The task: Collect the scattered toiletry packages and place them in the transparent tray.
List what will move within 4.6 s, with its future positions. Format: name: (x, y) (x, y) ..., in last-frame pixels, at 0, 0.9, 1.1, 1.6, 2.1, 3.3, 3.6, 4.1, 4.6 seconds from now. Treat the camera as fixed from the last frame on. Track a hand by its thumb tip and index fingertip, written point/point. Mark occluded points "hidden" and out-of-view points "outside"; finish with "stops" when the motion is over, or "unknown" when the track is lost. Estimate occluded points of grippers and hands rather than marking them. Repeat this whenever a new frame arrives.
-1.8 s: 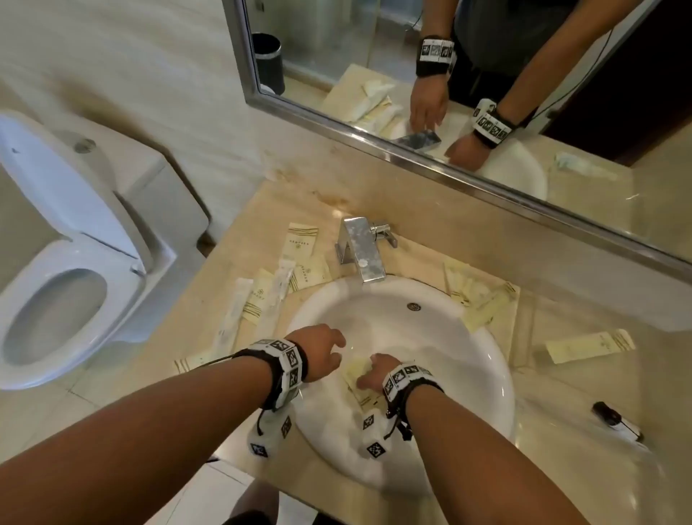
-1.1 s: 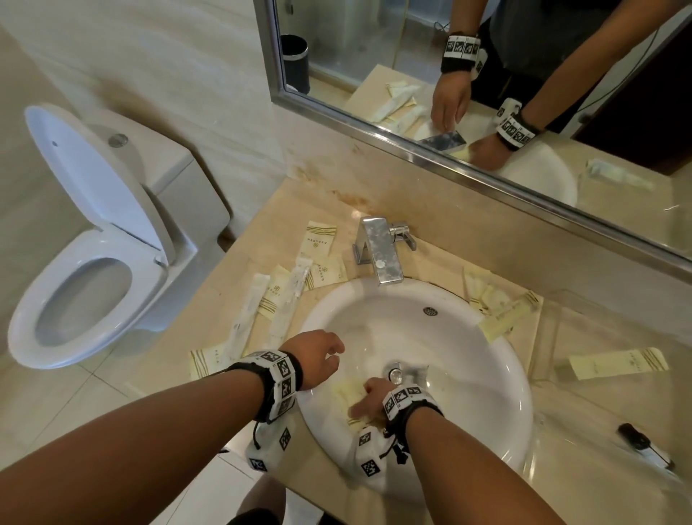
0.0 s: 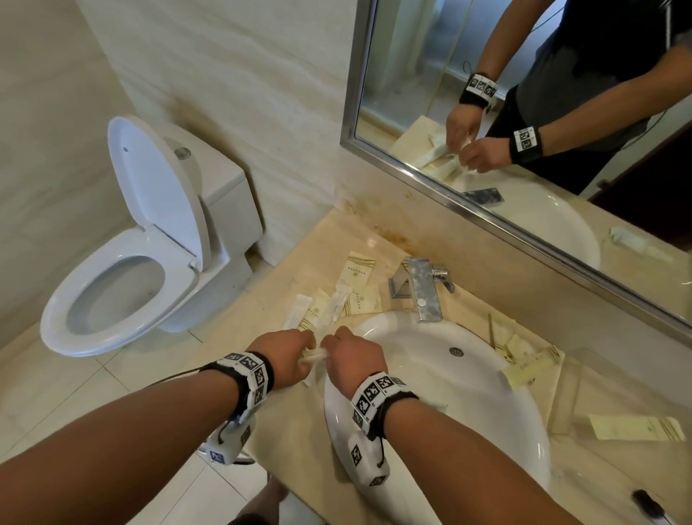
small cream sachet with gold stripes: (315, 355) (318, 310) (314, 307) (320, 310) (319, 301) (322, 288) (332, 282) (336, 277) (334, 270)
cream sachet with striped end: (357, 271) (357, 271) (357, 271) (368, 276) (362, 282) (333, 279) (343, 272) (342, 271) hidden
left hand: (308, 361)/(311, 349) (310, 317)/(303, 314) (306, 312)/(299, 311) (309, 316)/(303, 316) (310, 306)/(303, 306) (319, 295)/(322, 299) (328, 302)/(335, 298) (327, 271)/(322, 271) (327, 272)/(329, 254)
right hand: (332, 355)/(330, 347) (365, 313)/(365, 281) (362, 312)/(357, 277) (368, 299)/(363, 289) (364, 289)/(375, 274) (356, 298)/(361, 293) (337, 308)/(335, 300) (342, 290)/(352, 259) (343, 277)/(353, 250)

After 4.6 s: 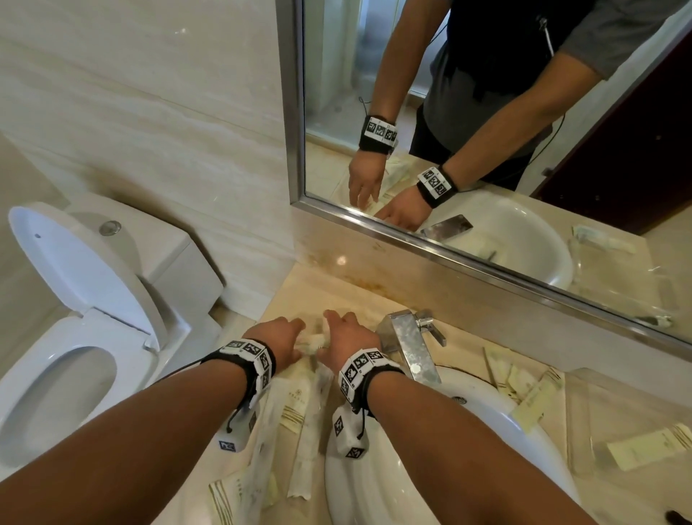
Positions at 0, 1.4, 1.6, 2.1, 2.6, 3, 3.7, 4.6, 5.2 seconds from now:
small cream sachet with gold stripes: (310, 342) (313, 339) (317, 340) (398, 419) outside outside outside outside outside
left hand: (303, 348)/(301, 323) (303, 341)/(305, 333) (310, 344)/(309, 335) (380, 424)/(381, 428) outside outside outside outside outside
right hand: (321, 348)/(328, 312) (327, 346)/(328, 331) (327, 347)/(334, 333) (398, 436)/(404, 401) outside outside outside outside outside

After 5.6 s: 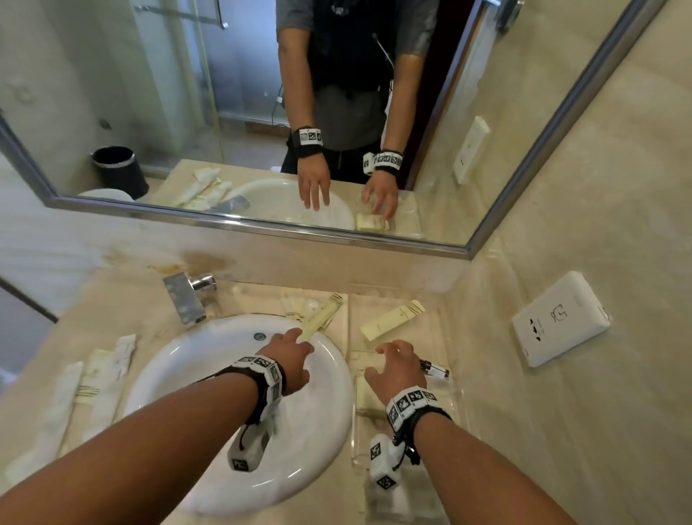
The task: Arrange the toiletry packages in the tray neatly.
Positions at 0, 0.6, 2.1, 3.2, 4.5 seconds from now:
pair of cream striped sachets: (299, 306) (299, 306) (282, 302) (274, 289) (315, 338)
left hand: (305, 370)/(311, 344) (264, 334)/(270, 313) (272, 306)/(272, 280) (283, 298)/(280, 284) (310, 366)/(303, 309)
right hand: (370, 369)/(378, 351) (307, 336)/(313, 318) (294, 305)/(289, 298) (276, 283)/(273, 279) (314, 343)/(311, 321)

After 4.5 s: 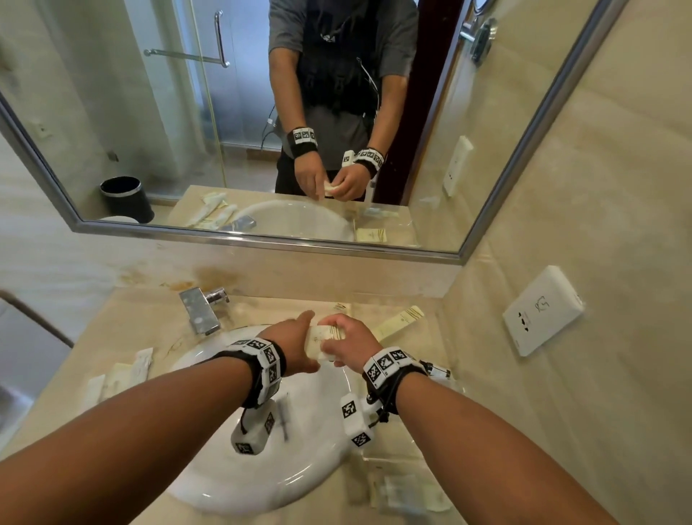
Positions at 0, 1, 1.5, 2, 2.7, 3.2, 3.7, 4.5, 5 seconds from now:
small cream sachet with gold stripes: hidden (385, 396) (390, 394) (390, 391) (390, 393) (386, 392) (386, 391) (371, 395) hidden
pair of cream striped sachets: (323, 341) (425, 392) (424, 405) (423, 410) (422, 410) (424, 409) (424, 407) (438, 391) (438, 391)
left hand: (319, 365)/(311, 314) (373, 403)/(372, 367) (383, 430)/(390, 412) (380, 418)/(399, 405) (379, 408)/(393, 400) (380, 433)/(391, 419) (380, 430)/(398, 414) (280, 398)/(286, 375) (254, 420)/(256, 395)
right hand: (322, 344)/(319, 324) (445, 394)/(440, 372) (450, 402)/(447, 382) (450, 402)/(454, 378) (427, 434)/(424, 410) (419, 438)/(415, 413) (421, 440)/(415, 409) (378, 404)/(382, 384) (352, 402)/(348, 372)

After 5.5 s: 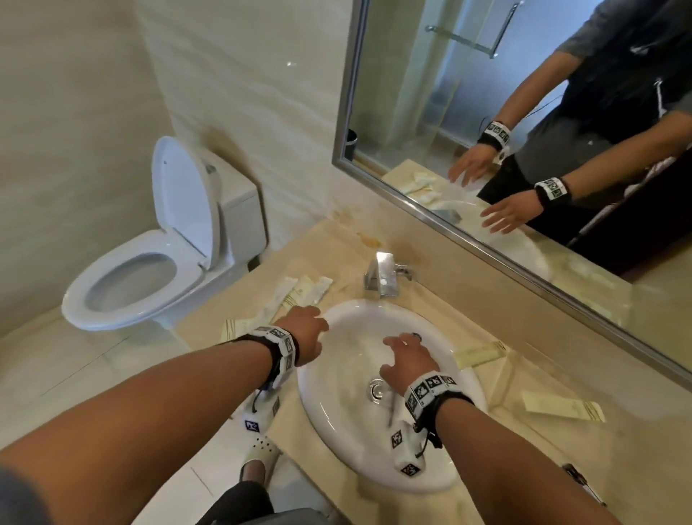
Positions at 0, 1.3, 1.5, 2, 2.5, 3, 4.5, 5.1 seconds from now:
flat cream sachet with gold stripes: (237, 329) hidden hidden (258, 330) (268, 305) (295, 274) (461, 438) (510, 486)
flat cream striped sachet: (299, 292) hidden hidden hidden (303, 273) (323, 273) (474, 444) (523, 494)
long white toiletry packet: (275, 302) (266, 314) (266, 313) (284, 311) stops
left hand: (321, 342)/(327, 322) (237, 332)/(245, 314) (237, 331)/(244, 314) (251, 321)/(259, 315) (266, 300)/(269, 295) (287, 275)/(294, 269) (459, 426)/(475, 417) (510, 468)/(525, 466)
right hand: (386, 366)/(385, 339) (295, 301)/(300, 283) (296, 300)/(305, 279) (302, 305)/(310, 288) (319, 279)/(315, 269) (340, 265)/(332, 266) (491, 453)/(496, 413) (531, 504)/(548, 476)

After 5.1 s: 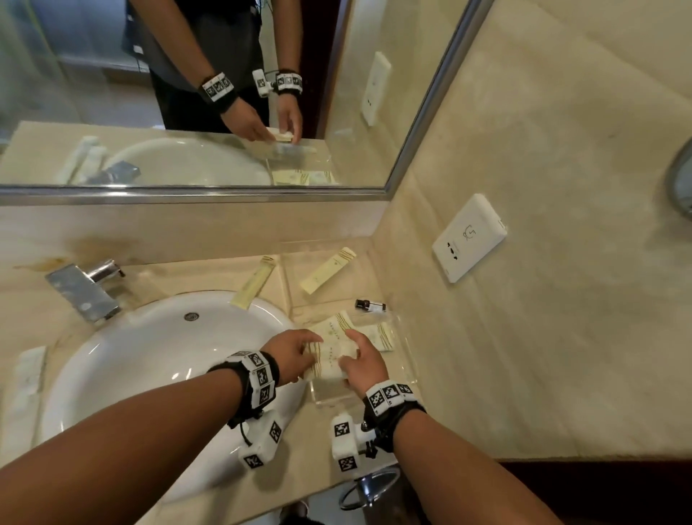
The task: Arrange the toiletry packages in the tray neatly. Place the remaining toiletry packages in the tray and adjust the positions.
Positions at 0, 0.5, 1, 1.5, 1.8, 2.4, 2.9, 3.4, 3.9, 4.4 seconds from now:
flat cream sachet with gold stripes: (327, 360) (348, 332) (351, 341) (354, 337) (347, 337) (333, 333) (338, 336) (328, 343) stops
flat cream striped sachet: (337, 356) (392, 324) (384, 320) (383, 320) (383, 319) (383, 322) (383, 321) (366, 339) stops
left hand: (314, 354)/(323, 341) (336, 352)/(343, 320) (335, 348)/(355, 322) (342, 346)/(356, 333) (327, 354)/(335, 343) (325, 367)/(335, 355) (331, 344)/(339, 333) (272, 342)/(274, 325) (249, 334)/(239, 344) (271, 338)/(273, 321)
right hand: (343, 359)/(341, 330) (401, 334)/(393, 311) (388, 328)/(388, 308) (376, 335)/(381, 311) (371, 342)/(371, 324) (371, 363)/(357, 333) (366, 357)/(358, 328) (374, 337)/(369, 315) (361, 331)/(348, 314) (369, 410)/(363, 399)

